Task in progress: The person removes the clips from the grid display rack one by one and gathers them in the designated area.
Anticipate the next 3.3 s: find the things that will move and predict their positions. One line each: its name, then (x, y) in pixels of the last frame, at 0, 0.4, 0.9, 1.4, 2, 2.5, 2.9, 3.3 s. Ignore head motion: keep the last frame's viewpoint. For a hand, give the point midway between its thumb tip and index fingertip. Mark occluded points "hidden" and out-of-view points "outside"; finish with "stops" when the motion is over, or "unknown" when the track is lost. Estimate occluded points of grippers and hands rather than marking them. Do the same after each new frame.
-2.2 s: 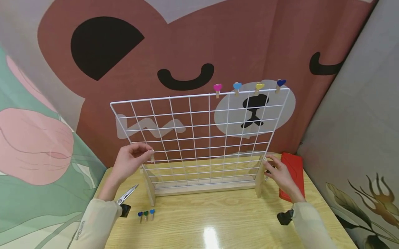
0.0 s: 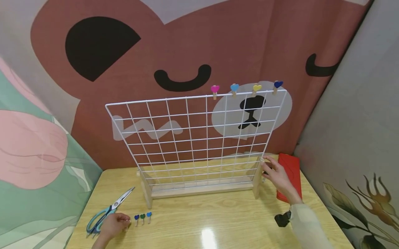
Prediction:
left hand: (131, 222) (130, 218) (131, 216) (129, 216) (126, 192) (147, 169) (163, 152) (177, 137)

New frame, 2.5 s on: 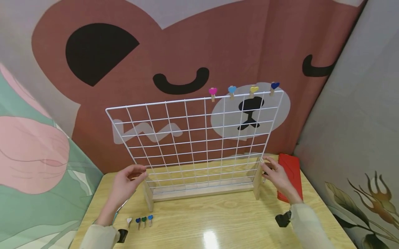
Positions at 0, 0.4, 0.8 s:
left hand: (148, 172) (163, 154) (177, 139)

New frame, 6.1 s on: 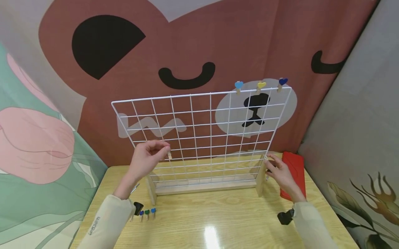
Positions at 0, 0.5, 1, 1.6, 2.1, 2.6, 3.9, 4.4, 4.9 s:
pink heart clip: (169, 153) (166, 188) (161, 208) (155, 221) (152, 227) stops
left hand: (170, 148) (168, 185) (162, 203) (158, 217) (154, 223) (154, 225) (155, 194) (165, 175) (179, 151)

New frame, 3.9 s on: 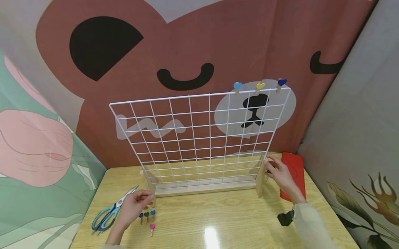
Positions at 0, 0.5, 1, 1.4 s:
left hand: (155, 196) (164, 176) (178, 153) (186, 133)

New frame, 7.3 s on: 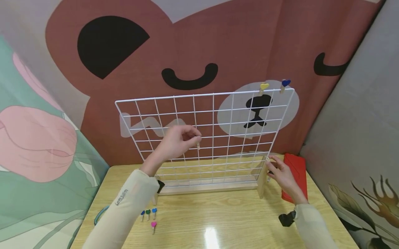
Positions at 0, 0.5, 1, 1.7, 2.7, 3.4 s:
light blue heart clip: (198, 142) (191, 157) (184, 170) (174, 191) (146, 226) (147, 229)
left hand: (203, 139) (195, 154) (187, 165) (177, 188) (148, 222) (148, 226)

